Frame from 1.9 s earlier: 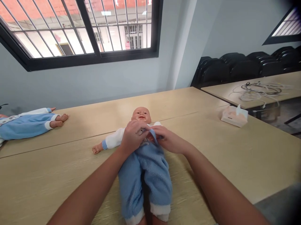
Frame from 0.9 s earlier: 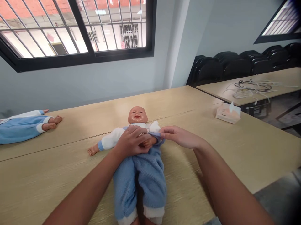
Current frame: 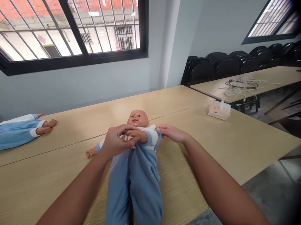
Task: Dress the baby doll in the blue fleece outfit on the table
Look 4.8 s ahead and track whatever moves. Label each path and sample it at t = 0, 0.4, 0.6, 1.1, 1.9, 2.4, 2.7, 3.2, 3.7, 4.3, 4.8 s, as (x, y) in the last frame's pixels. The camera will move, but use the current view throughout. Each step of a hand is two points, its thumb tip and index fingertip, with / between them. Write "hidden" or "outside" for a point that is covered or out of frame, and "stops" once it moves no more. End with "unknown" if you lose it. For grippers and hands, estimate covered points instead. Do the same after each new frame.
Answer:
baby doll in blue and white clothes: (135, 151) (134, 151) (132, 155) (130, 156) (138, 154) (138, 155) (136, 155) (135, 155) (135, 153) (134, 152) (136, 157)
left hand: (136, 136)/(137, 129) (136, 135)/(136, 126) (145, 150)/(144, 138) (144, 143)/(142, 134) (153, 157)/(158, 152) (154, 169)/(158, 163) (132, 129)/(124, 123) (132, 129)/(123, 122) (136, 132)/(129, 124) (138, 131)/(133, 123) (150, 147)/(150, 139)
right hand: (155, 129)/(158, 135) (155, 134)/(157, 139) (154, 139)/(154, 140) (147, 144)/(144, 146) (156, 128)/(158, 135) (153, 126)/(149, 131) unknown

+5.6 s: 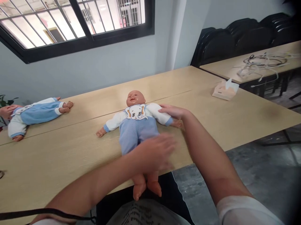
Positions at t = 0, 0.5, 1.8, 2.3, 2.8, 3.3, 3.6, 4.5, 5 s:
baby doll in blue and white clothes: (137, 126) (137, 128) (137, 128) (137, 128) (136, 118) stops
left hand: (174, 169)/(180, 149) (154, 195)/(160, 193) (153, 194)/(158, 190) (144, 190)/(149, 186) (141, 169)/(145, 163) (139, 170)/(145, 166) (139, 171)/(147, 165) unknown
right hand: (157, 112)/(153, 108) (163, 147)/(161, 142) (156, 171)/(147, 167) (136, 167)/(139, 169) (135, 148)/(138, 148) (132, 150)/(136, 152) (124, 153)/(123, 151) unknown

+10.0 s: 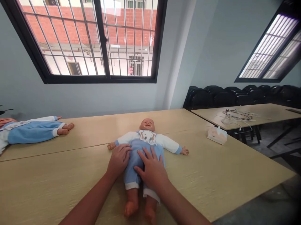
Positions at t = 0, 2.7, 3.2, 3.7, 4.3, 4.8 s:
baby doll in blue and white clothes: (146, 150) (180, 114) stops
baby doll in blue and white clothes: (23, 131) (16, 127) (24, 126) (57, 129) (104, 157) (115, 179)
blue fleece overalls: (31, 133) (23, 127) (32, 126) (62, 132) (106, 164) (116, 195)
left hand: (128, 151)/(132, 150) (71, 129)/(67, 126) (75, 134)/(75, 131) (92, 155)/(96, 147) outside outside

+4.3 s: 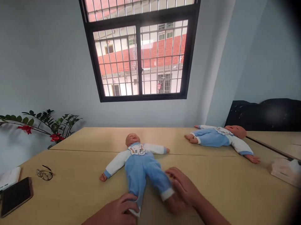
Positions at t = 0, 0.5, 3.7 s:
baby doll in blue and white clothes: (139, 162) (150, 177) (150, 163)
blue fleece overalls: (141, 168) (151, 188) (151, 170)
left hand: outside outside (149, 150)/(149, 151)
right hand: (174, 179)/(166, 173) (167, 187)/(160, 185) (166, 169)/(163, 166)

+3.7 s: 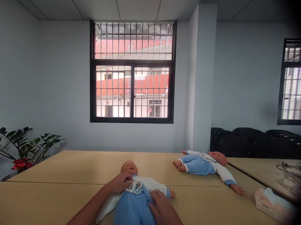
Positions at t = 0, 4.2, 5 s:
baby doll in blue and white clothes: (134, 197) (136, 188) (134, 187)
blue fleece overalls: (134, 206) (70, 224) (133, 186)
left hand: (134, 179)/(134, 180) (53, 177)/(62, 179) (113, 183)/(112, 185)
right hand: (150, 203)/(148, 200) outside/(100, 224) (167, 204)/(158, 196)

